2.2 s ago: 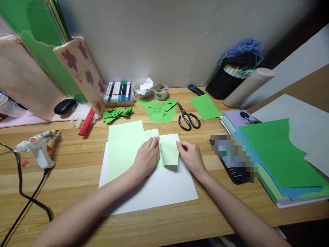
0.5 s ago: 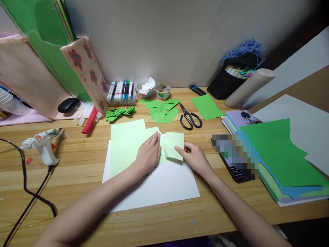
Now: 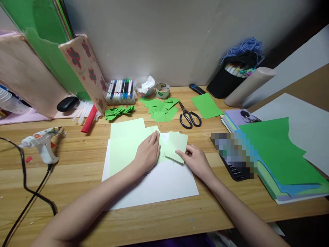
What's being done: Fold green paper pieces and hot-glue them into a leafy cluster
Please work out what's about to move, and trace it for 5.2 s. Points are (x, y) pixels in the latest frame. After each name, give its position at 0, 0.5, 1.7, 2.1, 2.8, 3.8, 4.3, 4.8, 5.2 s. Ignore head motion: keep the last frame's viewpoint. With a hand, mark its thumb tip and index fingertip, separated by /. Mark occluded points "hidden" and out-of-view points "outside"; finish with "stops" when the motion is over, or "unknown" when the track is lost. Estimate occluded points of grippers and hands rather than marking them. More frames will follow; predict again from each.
small pale green paper square: (176, 147) (184, 147) (161, 148) (161, 150) (161, 151) (169, 145) (170, 153) (170, 153) (169, 160)
left hand: (161, 146)/(159, 133) (161, 146)/(160, 134) (156, 132)/(168, 137) (160, 138)/(168, 140) (161, 139)/(168, 141) (168, 145)/(165, 151) (171, 153)/(158, 160) (170, 150)/(162, 158) (171, 154)/(157, 158)
right hand: (178, 150)/(182, 156) (184, 152)/(189, 159) (170, 150)/(160, 145) (169, 151)/(160, 147) (168, 152)/(160, 149) (172, 141)/(174, 145) (170, 143)/(172, 145) (170, 142)/(171, 145) (169, 147)/(172, 150)

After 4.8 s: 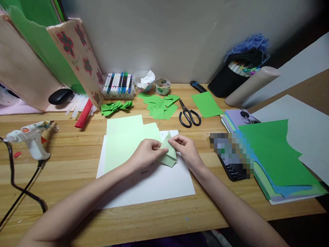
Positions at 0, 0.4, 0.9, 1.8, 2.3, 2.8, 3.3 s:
small pale green paper square: (168, 152) (167, 159) (167, 164) (158, 166) (156, 145) (155, 143) (163, 158)
left hand: (169, 149)/(160, 157) (170, 153)/(155, 157) (170, 157)/(155, 158) (167, 143)/(164, 147) (154, 125)/(149, 132) (153, 124)/(149, 127) (159, 149)/(160, 153)
right hand: (169, 141)/(170, 144) (167, 146)/(171, 149) (170, 140)/(175, 150) (161, 150)/(163, 156) (164, 147)/(168, 155) (164, 144)/(165, 146) (167, 150)/(168, 154)

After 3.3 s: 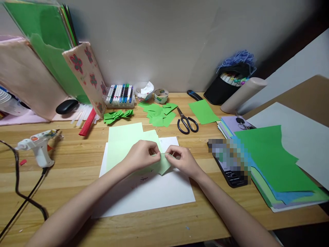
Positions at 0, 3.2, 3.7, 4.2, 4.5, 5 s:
small pale green paper square: (162, 164) (179, 136) stops
small pale green paper square: hidden (161, 149) (160, 146) (167, 141) (164, 140) (160, 141)
right hand: (166, 156)/(167, 160) (170, 147)/(161, 138) (170, 145)/(161, 137) (171, 136)/(167, 137) (172, 137)/(166, 135) (167, 143)/(157, 133)

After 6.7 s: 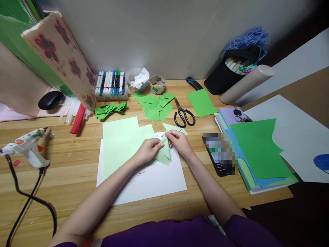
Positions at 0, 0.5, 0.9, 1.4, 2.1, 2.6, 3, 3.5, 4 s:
small pale green paper square: (164, 152) (164, 153) (163, 156) (160, 154) (156, 154) (148, 144) (157, 149) (161, 150) (158, 151)
left hand: (164, 144)/(157, 150) (164, 143)/(158, 150) (167, 141)/(162, 143) (164, 139)/(161, 139) (161, 137)/(157, 137) (154, 128)/(148, 131) (154, 141)/(154, 144) (157, 142)/(157, 147) (157, 142)/(157, 145)
right hand: (166, 134)/(166, 140) (165, 142)/(167, 145) (164, 144)/(164, 147) (160, 143)/(161, 146) (156, 142)/(158, 144) (155, 145)/(157, 146) (161, 140)/(160, 142) (165, 141)/(163, 142) (161, 140)/(159, 142)

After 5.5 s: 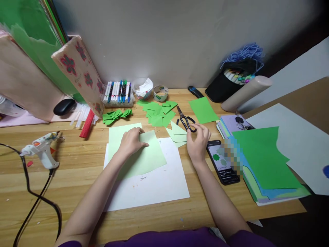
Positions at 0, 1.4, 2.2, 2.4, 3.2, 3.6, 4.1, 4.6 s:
larger pale green paper square: (152, 150) (162, 149) (165, 150) (164, 150) (164, 150) (164, 151) (160, 143) (160, 146)
left hand: (148, 145)/(144, 134) (162, 143)/(160, 151) (166, 145)/(164, 153) (166, 144)/(163, 153) (165, 146)/(165, 153) (161, 142)/(160, 149) (153, 137)/(154, 144) (156, 138)/(153, 145)
right hand: (190, 130)/(190, 125) (167, 140)/(171, 134) (168, 139)/(171, 135) (168, 139)/(171, 135) (167, 139)/(169, 137) (167, 139)/(169, 137) (160, 150)/(160, 147) (164, 141)/(165, 149)

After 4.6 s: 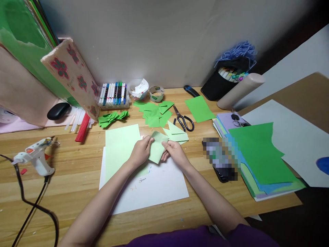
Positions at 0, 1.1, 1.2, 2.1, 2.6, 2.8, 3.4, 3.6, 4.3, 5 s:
larger pale green paper square: (158, 147) (152, 163) (152, 162) (160, 156) (163, 155) (163, 155) (160, 155) (162, 153) (157, 136) (153, 143)
left hand: (153, 139)/(150, 147) (159, 147)/(158, 145) (158, 144)/(155, 148) (157, 147)/(158, 148) (160, 147)/(160, 148) (158, 145)/(157, 148) (156, 146)/(157, 148) (151, 145)/(151, 148) (159, 143)/(155, 137) (163, 148)/(151, 140)
right hand: (161, 142)/(163, 150) (155, 153)/(156, 155) (155, 152)/(157, 155) (161, 147)/(162, 148) (164, 147)/(163, 149) (167, 146)/(167, 147) (162, 146)/(159, 147) (166, 144)/(164, 146) (165, 143)/(165, 140) (158, 154)/(156, 141)

